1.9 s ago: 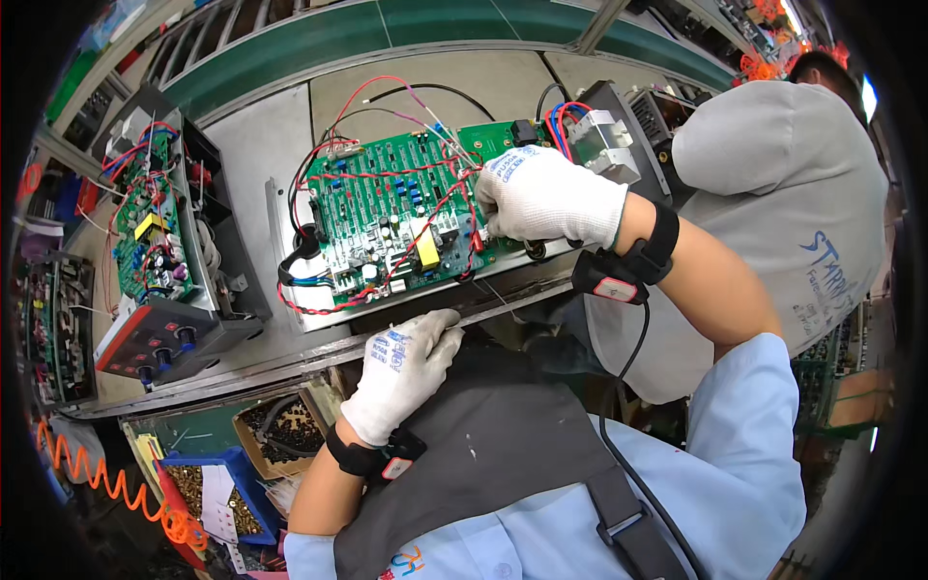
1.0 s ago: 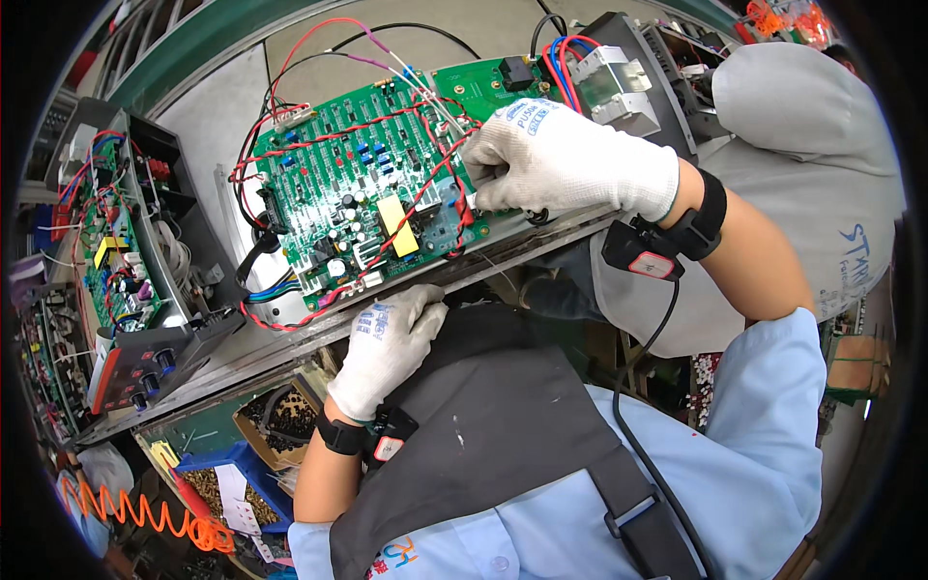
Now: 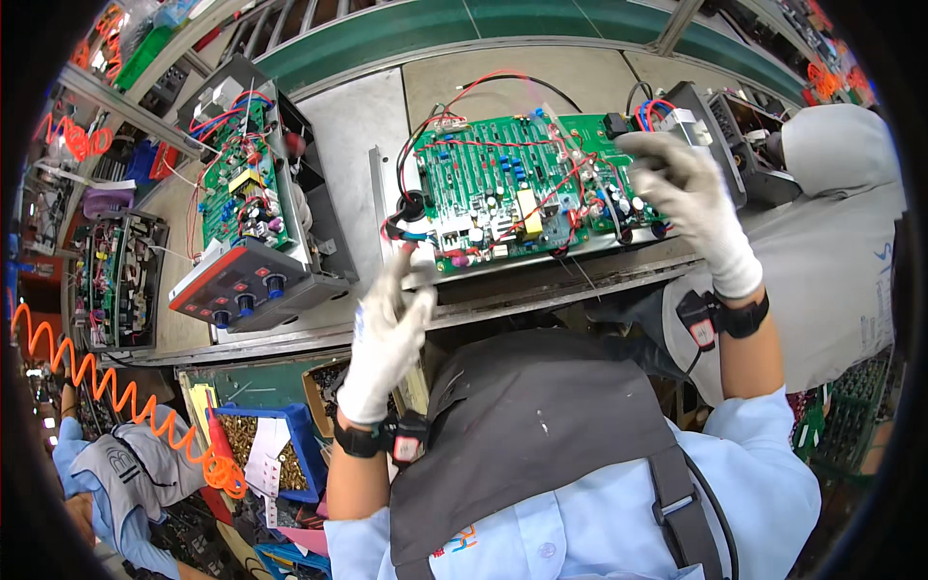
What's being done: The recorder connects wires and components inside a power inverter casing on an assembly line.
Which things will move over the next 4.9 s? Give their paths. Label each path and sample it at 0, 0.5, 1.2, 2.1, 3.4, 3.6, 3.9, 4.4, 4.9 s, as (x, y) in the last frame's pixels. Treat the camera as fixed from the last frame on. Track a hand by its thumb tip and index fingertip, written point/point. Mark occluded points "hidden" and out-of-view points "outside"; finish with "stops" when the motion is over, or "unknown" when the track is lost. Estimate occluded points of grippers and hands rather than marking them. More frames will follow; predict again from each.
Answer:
inverter chassis with green circuit board: (539, 188) (539, 188) (539, 188) (546, 206) (555, 298) (535, 299) (516, 294) stops
thick black cable: (534, 80) (534, 80) (534, 80) hidden (520, 159) (530, 181) (544, 182) stops
left hand: (427, 295)/(426, 264) (463, 270)/(452, 242) (456, 260)/(450, 238) (400, 145)/(395, 152) (478, 405)/(468, 345) (466, 382)/(472, 357) (456, 388)/(472, 360) stops
right hand: (635, 179)/(621, 150) (634, 306)/(630, 282) outside (418, 24)/(423, 26) (504, 291)/(511, 295) (529, 325)/(532, 330) (546, 360)/(541, 365) (552, 363)/(540, 368) (555, 369)/(536, 377)

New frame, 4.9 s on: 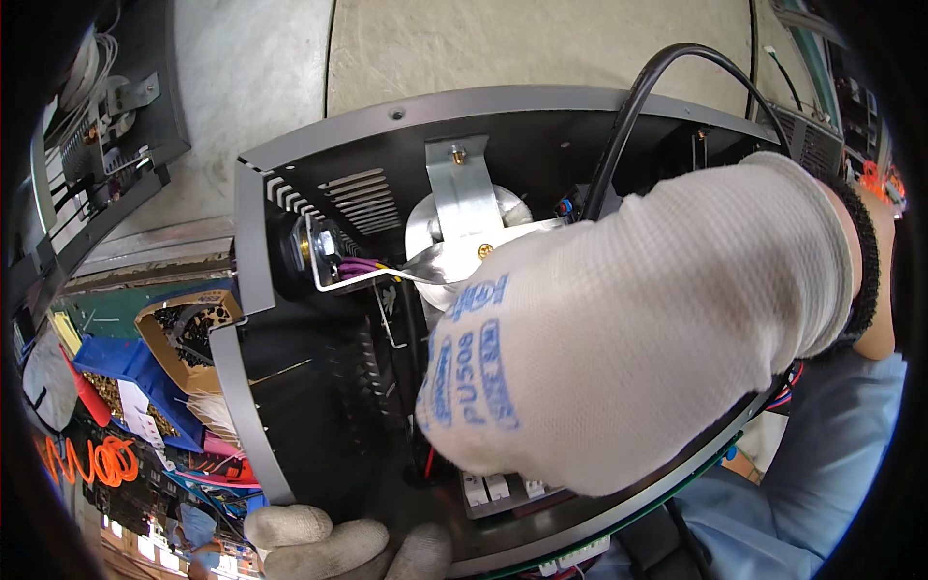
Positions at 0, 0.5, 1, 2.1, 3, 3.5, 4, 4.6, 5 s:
inverter chassis with green circuit board: (529, 326) (618, 335) (620, 256) (570, 124) (570, 60) (604, 34) (655, 1) stops
bunch of white cable ties: hidden hidden hidden hidden hidden hidden hidden (238, 374) (237, 425)
thick black cable: (655, 64) (605, 21) (605, 21) hidden hidden hidden hidden hidden hidden
left hand: outside/(437, 552) (434, 565)/(380, 484) (510, 476)/(464, 341) (328, 2)/(311, 43) (302, 229)/(273, 174) (367, 429)/(368, 396) (257, 490)/(253, 476) (238, 366)/(225, 376) (221, 436)/(213, 422)
right hand: (534, 435)/(494, 413) (722, 69)/outside (702, 89)/(680, 60) unknown

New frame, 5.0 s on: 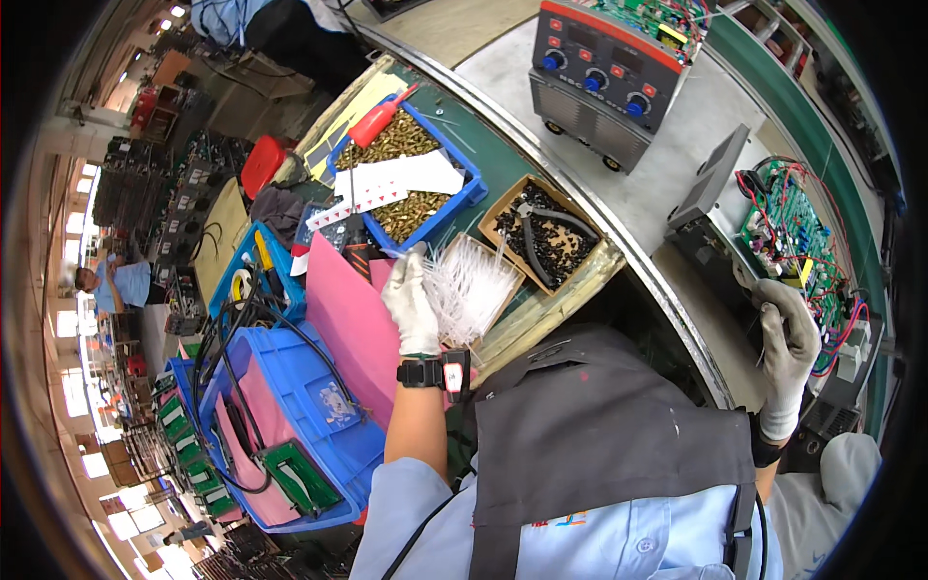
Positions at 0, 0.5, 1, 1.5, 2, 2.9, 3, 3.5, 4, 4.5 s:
bunch of white cable ties: (432, 270) (390, 260) (429, 240) (419, 250) (437, 253) (694, 330) (697, 302) (722, 294) (669, 170) (712, 194)
left hand: (415, 257)/(419, 247) (350, 246)/(358, 234) (379, 215)/(393, 204) (392, 234)/(406, 226) (402, 226)/(425, 223) (733, 316)/(724, 321) (732, 309)/(723, 314) (736, 291)/(728, 304) (693, 178)/(696, 182) (744, 186)/(750, 193)
right hand: (767, 308)/(762, 289) (738, 281)/(732, 259) (519, 266)/(513, 179) (427, 268)/(441, 282) (465, 265)/(479, 287) (773, 279)/(759, 216) (793, 272)/(783, 221) (776, 314)/(780, 306) (740, 219)/(767, 180) (734, 190)/(767, 154)

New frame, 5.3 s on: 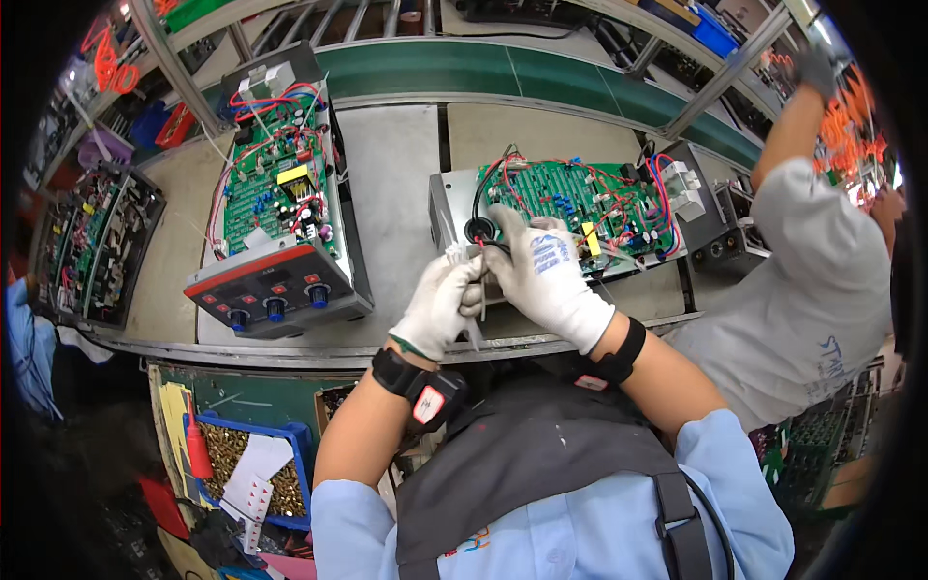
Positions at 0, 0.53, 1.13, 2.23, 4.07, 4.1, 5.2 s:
bunch of white cable ties: (467, 287) (505, 274) (510, 267) (506, 258) (577, 282) (537, 259) (514, 201)
white cable tie: (483, 287) (524, 284) (532, 244) (539, 252) (524, 250) (524, 250) hidden
left hand: (483, 266)/(492, 273) (518, 253)/(522, 251) (532, 247)/(538, 259) (529, 235)/(532, 248) (574, 266)/(573, 264) (554, 243)/(550, 236) (521, 199)/(519, 195)
right hand: (489, 250)/(494, 228) (529, 240)/(544, 228) (547, 241)/(542, 237) (542, 253)/(536, 244) (664, 230)/(654, 218) (673, 216)/(662, 206) (597, 159)/(585, 149)

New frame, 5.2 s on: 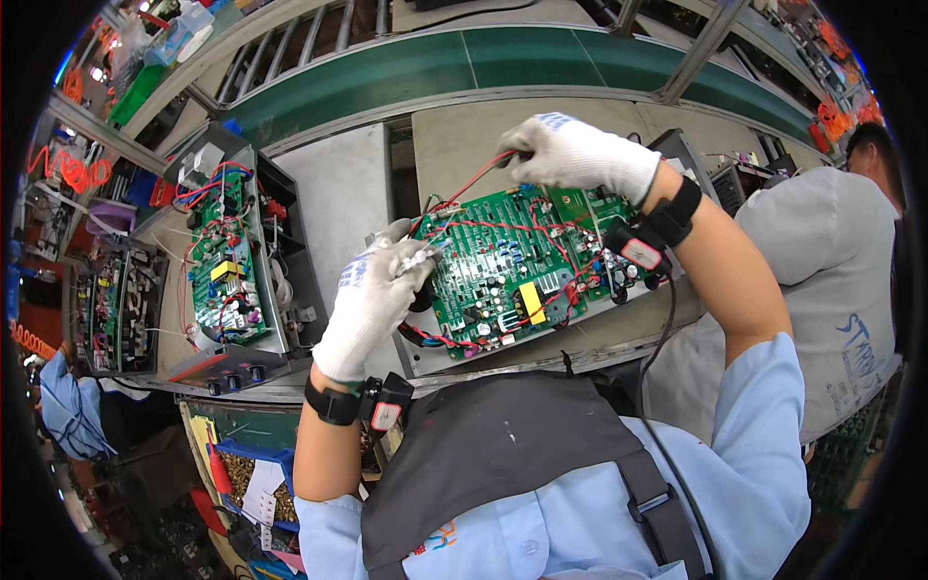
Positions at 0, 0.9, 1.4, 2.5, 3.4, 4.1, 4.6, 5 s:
bunch of white cable ties: (412, 261) (384, 223) (398, 220) (363, 255) (356, 231) (339, 234) (348, 219) (351, 192)
long red twisted wire: (481, 174) (433, 186) (437, 201) (387, 221) (394, 212) (406, 221) (501, 186) (510, 185)
white cable tie: hidden (408, 202) (440, 213) (372, 228) (374, 220) (374, 208) (376, 198) (355, 155)
left hand: (417, 260)/(422, 249) (411, 226)/(421, 229) (421, 233)/(424, 242) (387, 259)/(390, 268) (383, 231)/(388, 244) (373, 228)/(386, 238) (379, 212)/(385, 227) (378, 205)/(379, 205)
right hand: (521, 179)/(511, 164) (431, 199)/(447, 196) (449, 195)/(460, 202) (379, 218)/(387, 216) (383, 220)/(371, 212) (382, 215)/(379, 213) (387, 219)/(378, 215) (390, 220)/(386, 217)

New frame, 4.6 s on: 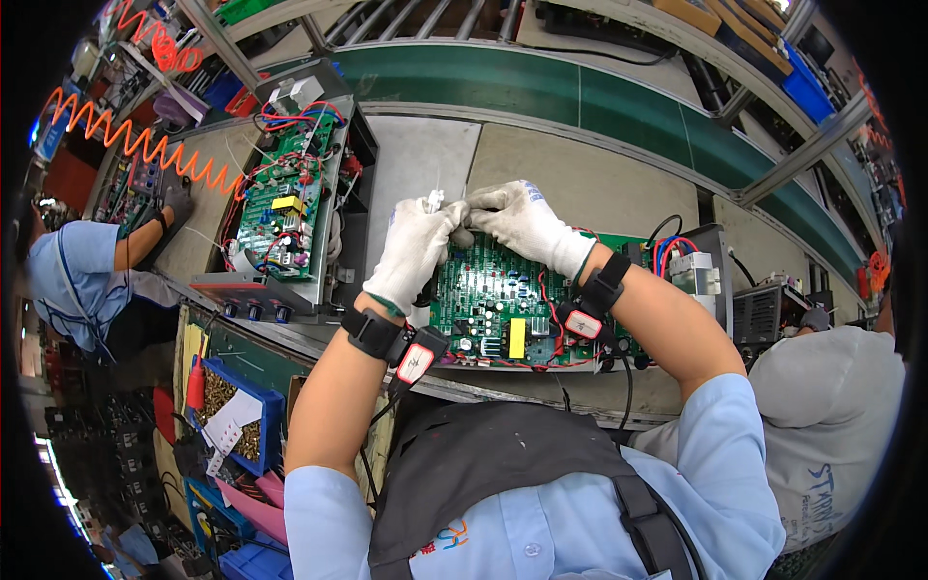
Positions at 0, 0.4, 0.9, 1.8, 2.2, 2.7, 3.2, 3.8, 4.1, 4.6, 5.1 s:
bunch of white cable ties: (434, 204) (445, 182) (454, 174) (447, 196) (459, 227) (559, 377) (496, 305) (535, 316) (549, 344) (559, 365) (584, 372)
long red twisted wire: (580, 231) (588, 233) (584, 223) (577, 214) (550, 209) (550, 209) (550, 209) (550, 209) (550, 209) (538, 213) (535, 206)
white cable tie: (465, 196) (461, 149) (474, 178) hidden hidden hidden hidden hidden hidden hidden hidden
white cable tie: hidden hidden hidden hidden hidden (594, 364) (588, 332) (582, 301) (581, 328) hidden hidden
left hand: (466, 210)/(464, 226) (466, 203)/(466, 204) (473, 188)/(476, 186) (476, 201)/(472, 227) (500, 254)/(507, 253) (571, 393)/(557, 410) (503, 308)/(503, 298) (539, 331)/(538, 339) (558, 348)/(542, 361) (560, 364)/(561, 352) (561, 370)/(577, 354)
right hand: (468, 219)/(459, 212) (471, 221)/(466, 217) (466, 217)/(472, 219) (474, 236)/(490, 231) (537, 249)/(531, 176) (594, 383)/(595, 367) (610, 290)/(604, 280) (591, 317)/(590, 318) (585, 304)/(576, 308) (584, 284)/(582, 284) (563, 265)/(561, 239)

